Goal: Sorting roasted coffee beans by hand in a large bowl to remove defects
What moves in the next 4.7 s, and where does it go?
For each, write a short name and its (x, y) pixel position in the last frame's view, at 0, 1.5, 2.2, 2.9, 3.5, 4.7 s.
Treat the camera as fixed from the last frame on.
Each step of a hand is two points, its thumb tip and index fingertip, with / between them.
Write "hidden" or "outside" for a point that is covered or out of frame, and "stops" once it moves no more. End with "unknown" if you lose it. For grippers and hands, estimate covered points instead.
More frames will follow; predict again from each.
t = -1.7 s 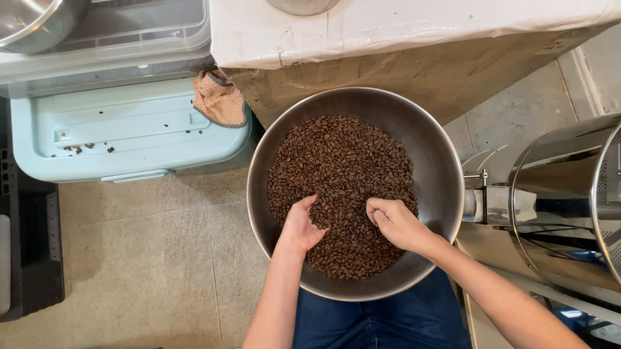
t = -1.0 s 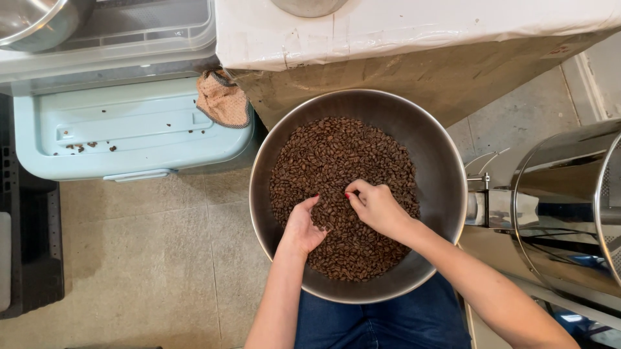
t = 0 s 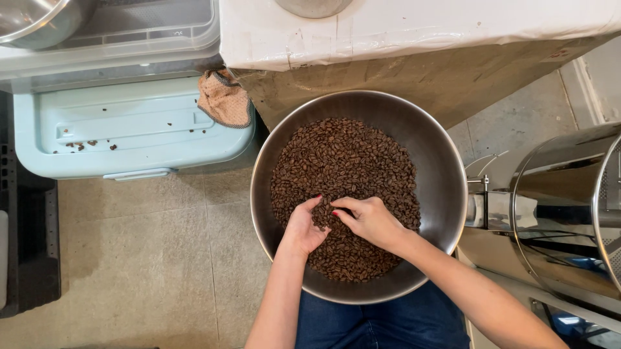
handful of roasted coffee beans: hidden hidden hidden (327, 213) (341, 191) (335, 211)
left hand: (322, 197)/(330, 198) (306, 202)/(308, 197) (293, 203)/(271, 196) (297, 199)/(292, 203) (327, 197)/(314, 195) (331, 190)/(343, 188)

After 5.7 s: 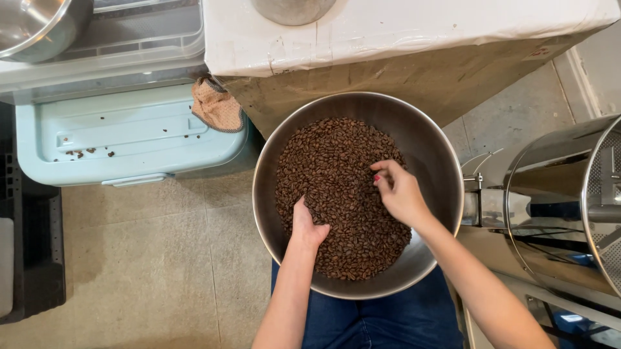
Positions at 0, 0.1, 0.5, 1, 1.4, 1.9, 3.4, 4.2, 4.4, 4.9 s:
right hand: (379, 179)/(371, 171) (386, 173)/(376, 166) (375, 168)/(365, 165) (364, 169)/(359, 166) (374, 170)/(364, 177) (362, 204)/(353, 202) (371, 238)/(362, 243) (360, 253)/(354, 255) (362, 248)/(360, 255) (380, 229)/(376, 242)

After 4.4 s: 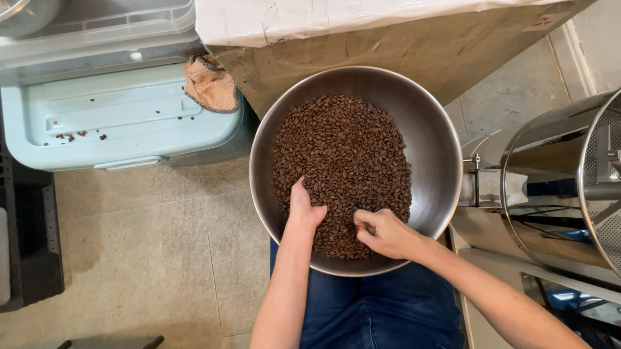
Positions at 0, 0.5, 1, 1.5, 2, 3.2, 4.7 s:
right hand: (361, 226)/(358, 233) (378, 207)/(375, 220) (374, 138)/(364, 128) (345, 177)/(337, 168) (348, 133)/(343, 129) (325, 153)/(316, 149) (328, 152)/(320, 149)

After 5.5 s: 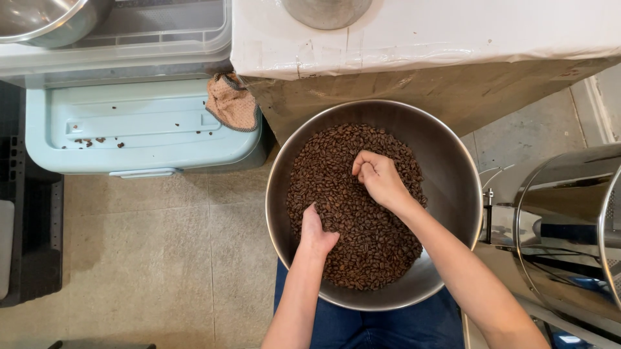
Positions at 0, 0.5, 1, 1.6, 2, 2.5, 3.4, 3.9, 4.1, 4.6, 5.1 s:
right hand: (367, 166)/(354, 175) (348, 194)/(335, 183) (390, 204)/(388, 190) (371, 197)/(364, 197) (372, 206)/(363, 206) (372, 221)/(362, 218) (366, 187)/(357, 186) (355, 182)/(350, 179) (356, 179)/(351, 179) (349, 193)/(338, 192) (351, 189)/(345, 192)

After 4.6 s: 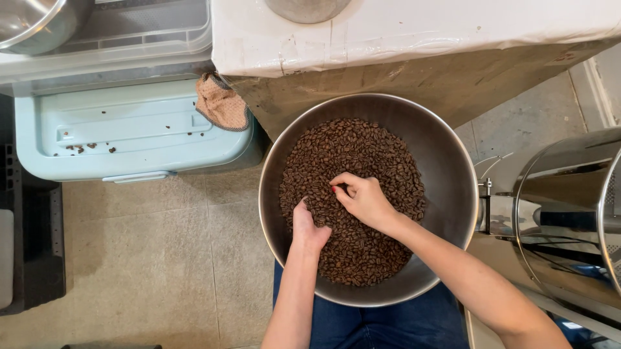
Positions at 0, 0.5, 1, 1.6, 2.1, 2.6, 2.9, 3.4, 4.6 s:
right hand: (342, 189)/(331, 189) (344, 185)/(339, 189) (341, 194)/(331, 193) (351, 190)/(342, 198) (334, 204)/(325, 199) (348, 190)/(342, 185) (358, 182)/(351, 176) (336, 170)/(331, 165) (345, 173)/(340, 175)

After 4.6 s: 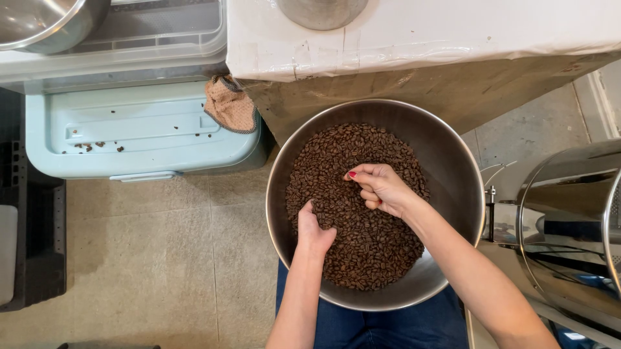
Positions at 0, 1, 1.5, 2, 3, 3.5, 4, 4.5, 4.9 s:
left hand: (326, 194)/(335, 188) (326, 193)/(333, 188) (325, 194)/(333, 189) (325, 193)/(333, 189) (320, 194)/(332, 188) (321, 200)/(331, 192) (328, 200)/(334, 190) (327, 192)/(310, 186) (340, 201)/(321, 189)
right hand: (351, 177)/(346, 179) (352, 184)/(346, 190) (339, 186)/(332, 185) (353, 184)/(345, 192) (340, 187)/(334, 191) (378, 15)/(373, 65) unknown

